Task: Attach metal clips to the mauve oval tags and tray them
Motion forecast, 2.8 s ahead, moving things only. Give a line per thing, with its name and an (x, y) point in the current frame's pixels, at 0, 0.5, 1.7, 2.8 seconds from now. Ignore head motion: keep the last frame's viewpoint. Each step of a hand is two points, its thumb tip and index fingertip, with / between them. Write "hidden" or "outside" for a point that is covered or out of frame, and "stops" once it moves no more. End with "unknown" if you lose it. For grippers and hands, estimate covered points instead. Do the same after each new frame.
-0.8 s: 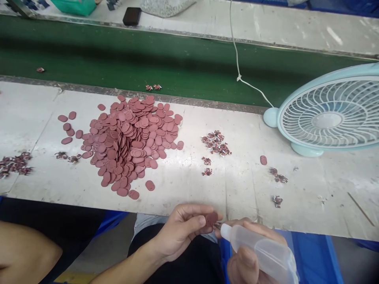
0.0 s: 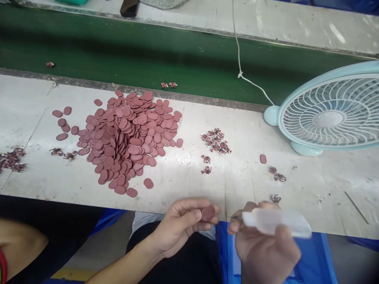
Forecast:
clear glue bottle: (277, 222) (244, 184) stops
mauve oval tag: (207, 213) (187, 200) (201, 209) (215, 206)
metal clip: (206, 170) (206, 170) (208, 208) (222, 205)
left hand: (202, 212)/(209, 204) (183, 203)/(187, 192) (199, 214)/(197, 219) (209, 212)/(211, 212)
right hand: (278, 217)/(262, 205) (235, 196)/(227, 187) (205, 216)/(203, 213) (222, 211)/(220, 209)

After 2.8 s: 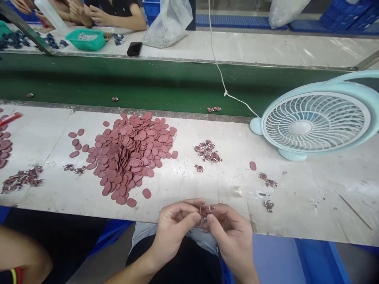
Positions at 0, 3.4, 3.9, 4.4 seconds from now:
mauve oval tag: (203, 210) (236, 227) (231, 228) (249, 237)
metal clip: (210, 209) (239, 230) (233, 230) (253, 238)
right hand: (208, 214)/(207, 212) (239, 233)/(240, 233) (233, 231)/(235, 230) (271, 244)/(261, 241)

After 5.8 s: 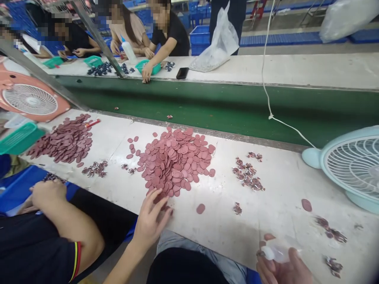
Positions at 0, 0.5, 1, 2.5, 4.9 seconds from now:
clear glue bottle: (281, 251) (267, 243) (260, 243) outside hidden
mauve oval tag: hidden hidden hidden (237, 244) (197, 207)
mauve oval tag: (201, 208) (201, 208) (215, 194) (218, 197) (218, 197)
metal clip: (170, 117) (170, 117) (170, 117) (170, 117) (242, 123)
left hand: (168, 210)/(171, 199) (198, 230)/(200, 204) (216, 229)/(220, 208) (238, 254)/(235, 236) (192, 206)/(195, 202)
right hand: (286, 242)/(265, 236) (275, 239)/(256, 234) (268, 238)/(249, 234) (272, 267)/(280, 251) (238, 133)/(240, 132)

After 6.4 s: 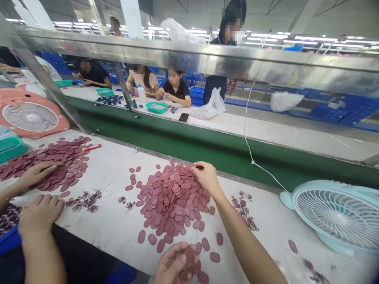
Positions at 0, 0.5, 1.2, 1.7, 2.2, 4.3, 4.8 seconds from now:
mauve oval tag: (189, 254) outside outside outside outside hidden hidden
metal clip: (197, 167) outside outside outside outside outside hidden
left hand: (133, 216)/(141, 210) outside/(232, 283) outside outside outside (233, 262)/(232, 257) (231, 261)/(230, 252)
right hand: (193, 169)/(192, 167) outside outside outside outside outside outside

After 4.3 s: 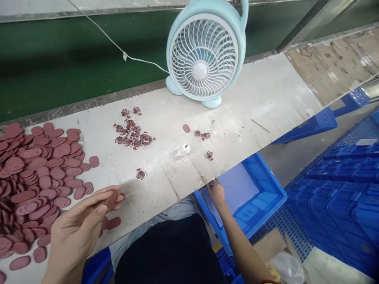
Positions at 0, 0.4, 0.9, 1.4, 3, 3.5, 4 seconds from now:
clear glue bottle: (182, 151) (182, 151) (182, 151) (203, 188) (202, 196) (184, 154) (184, 154)
mauve oval tag: (111, 199) (110, 200) (131, 210) (133, 214) (131, 216) (116, 216) (106, 219)
left hand: (109, 200)/(111, 194) (103, 203)/(105, 194) (124, 213)/(130, 203) (128, 219)/(135, 202) (126, 221)/(133, 203) (110, 219)/(118, 204) (101, 224)/(110, 208)
right hand: (206, 182)/(208, 180) (206, 179)/(208, 178) (202, 156)/(179, 164) (162, 199)/(161, 190) (159, 204)/(158, 195) (178, 157)/(165, 158) (131, 186)/(135, 184)

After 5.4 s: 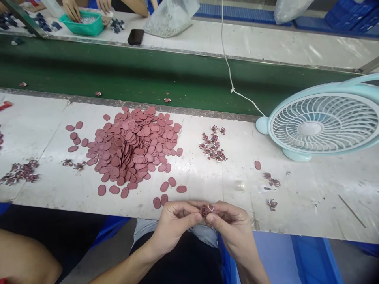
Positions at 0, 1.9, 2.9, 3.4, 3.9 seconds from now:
mauve oval tag: hidden (167, 183) hidden hidden (165, 192)
metal clip: (168, 100) (168, 100) (198, 100) hidden hidden
metal clip: (98, 94) (98, 94) (98, 94) (93, 74) (179, 105)
left hand: (203, 216)/(204, 217) (167, 185)/(163, 176) unknown
right hand: (208, 216)/(209, 210) (250, 223)/(251, 225) (195, 97)/(199, 93) (148, 102)/(151, 99) (200, 115)/(202, 113)

